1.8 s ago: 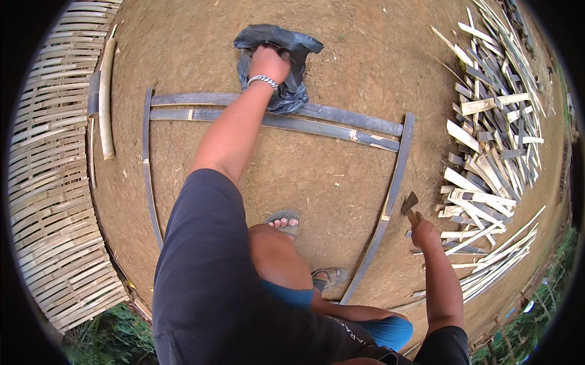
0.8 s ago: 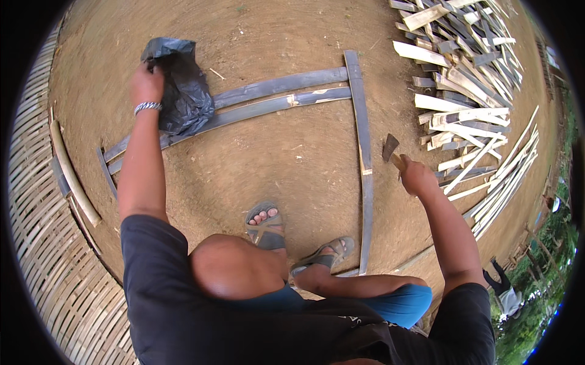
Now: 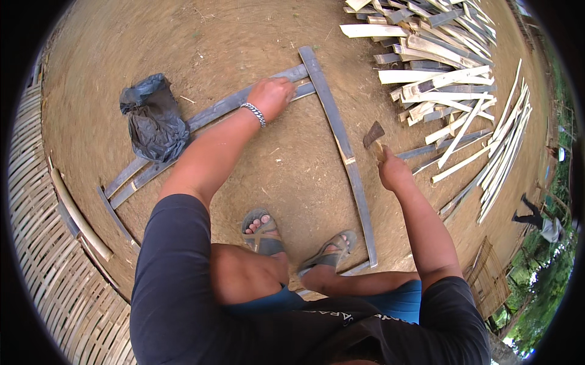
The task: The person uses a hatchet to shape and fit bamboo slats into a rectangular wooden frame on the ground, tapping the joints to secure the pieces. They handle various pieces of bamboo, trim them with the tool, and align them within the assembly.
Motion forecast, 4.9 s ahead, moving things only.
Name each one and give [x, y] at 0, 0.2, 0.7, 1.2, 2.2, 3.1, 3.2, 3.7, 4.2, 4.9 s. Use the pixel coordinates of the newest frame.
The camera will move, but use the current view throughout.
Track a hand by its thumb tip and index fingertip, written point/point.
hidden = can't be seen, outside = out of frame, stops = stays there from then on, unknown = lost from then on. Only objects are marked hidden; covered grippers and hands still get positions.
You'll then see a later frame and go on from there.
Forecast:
hatchet with wooden handle: [379, 151] [379, 151] [378, 152] [378, 152] [373, 159] [333, 99] [332, 99] [331, 98] [332, 99] [345, 107]
left hand: [292, 95]/[291, 90] [298, 98]/[299, 85] [297, 100]/[297, 87] [295, 99]/[297, 86] [312, 83]/[307, 81] [313, 82]/[307, 81] [313, 82]/[307, 81] [317, 85]/[311, 83] stops
right hand: [381, 163]/[387, 147] [381, 164]/[387, 149] [379, 165]/[387, 152] [380, 166]/[387, 153] [365, 166]/[373, 156] [320, 99]/[330, 92] [319, 101]/[329, 93] [318, 102]/[332, 92] [318, 101]/[330, 92] [333, 115]/[343, 107]

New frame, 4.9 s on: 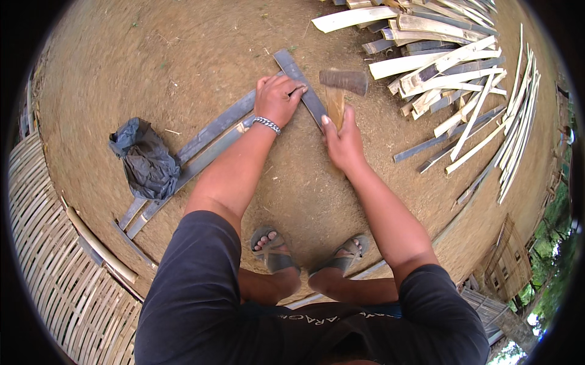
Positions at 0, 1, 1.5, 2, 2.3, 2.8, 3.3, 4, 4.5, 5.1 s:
hatchet with wooden handle: [337, 109] [332, 108] [334, 99] [334, 98] [336, 101] [336, 106] [361, 106] [352, 104] [334, 98] [334, 150]
left hand: [304, 89]/[300, 87] [304, 91]/[300, 89] [282, 87]/[284, 72] [314, 105]/[288, 59] unknown
right hand: [324, 121]/[335, 109] [331, 127]/[339, 96] [320, 118]/[341, 91] [320, 118]/[342, 90] [327, 117]/[344, 92] [337, 120]/[340, 93] [343, 120]/[345, 96] [347, 113]/[346, 87] [340, 112]/[337, 89] [328, 144]/[330, 137]

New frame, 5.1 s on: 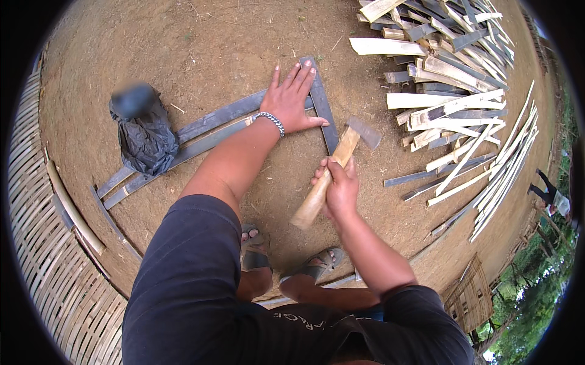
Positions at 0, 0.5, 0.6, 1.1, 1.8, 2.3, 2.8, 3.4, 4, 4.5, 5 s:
hatchet with wooden handle: [335, 164] [311, 149] [304, 148] [322, 155] [357, 139] [349, 116] [349, 111] [378, 80] [350, 120] [373, 98] [393, 98]
right hand: [331, 157]/[333, 152] [322, 126]/[317, 122] [321, 126]/[315, 123] [318, 142]/[321, 136] [351, 144]/[355, 128] [348, 134]/[353, 119] [355, 130]/[359, 112] [370, 108]/[378, 90] [351, 145]/[360, 126] [369, 127]/[379, 106] [366, 127]/[378, 106]

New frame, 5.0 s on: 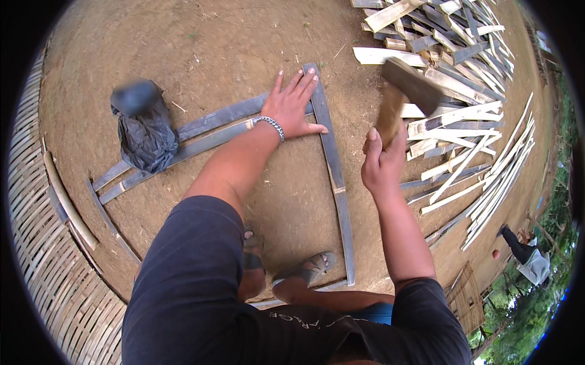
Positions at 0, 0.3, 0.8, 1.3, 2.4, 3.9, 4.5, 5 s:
hatchet with wooden handle: [393, 108] [368, 115] [394, 131] [374, 149] [369, 145] [342, 157] [339, 148] [351, 157]
right hand: [365, 135]/[378, 115] [360, 144]/[373, 126] [364, 147]/[381, 129] [349, 151]/[362, 134] [358, 155]/[365, 139] [309, 158]/[336, 147] [306, 158]/[329, 145] [329, 169]/[346, 159]

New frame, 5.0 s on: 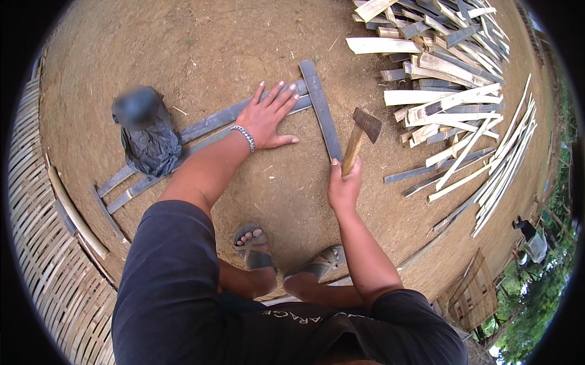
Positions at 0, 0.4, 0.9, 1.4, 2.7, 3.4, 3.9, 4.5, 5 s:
hatchet with wooden handle: [354, 148] [342, 144] [348, 146] [364, 150] [362, 131] [375, 165] [379, 174] [383, 186] [383, 186]
rectangular bamboo slat frame: [334, 146] [334, 146] [334, 146] [334, 146] [334, 146] [341, 185] [364, 236] [360, 249] [361, 239]
right hand: [333, 161]/[349, 150] [331, 165]/[353, 150] [336, 167]/[355, 153] [366, 155]/[370, 143] [359, 136]/[365, 127] [367, 174]/[383, 160] [346, 101]/[334, 99] [347, 106]/[337, 107] [335, 121]/[335, 113]

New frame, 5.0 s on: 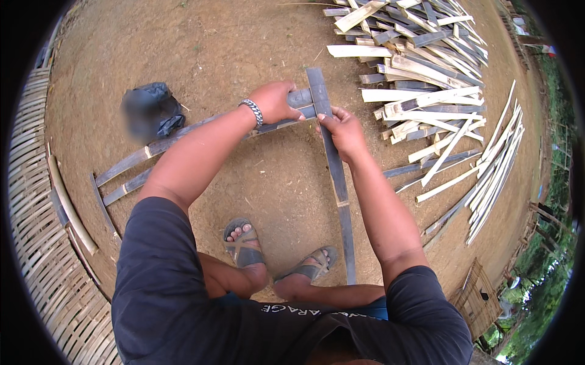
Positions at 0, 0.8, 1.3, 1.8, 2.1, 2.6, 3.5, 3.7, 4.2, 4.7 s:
rectangular bamboo slat frame: [335, 161] [333, 165] [333, 163] [340, 167] [343, 172] [346, 178] [337, 162] [336, 170] [335, 175] [349, 226]
left hand: [301, 118]/[291, 96] [299, 120]/[289, 96] [280, 124]/[301, 105] [285, 131]/[302, 94] [306, 127]/[301, 102] [324, 108]/[316, 109] [313, 130]/[308, 112] [311, 126]/[310, 110] [311, 130]/[304, 106] [296, 141]/[276, 82]
right hand: [319, 116]/[319, 111] [313, 124]/[320, 117] [315, 125]/[317, 118] [334, 114]/[328, 117] [336, 116]/[326, 117] [335, 119]/[324, 117] [322, 166]/[341, 142] [326, 213]/[326, 200] [327, 212]/[328, 200] [338, 272]/[345, 246]

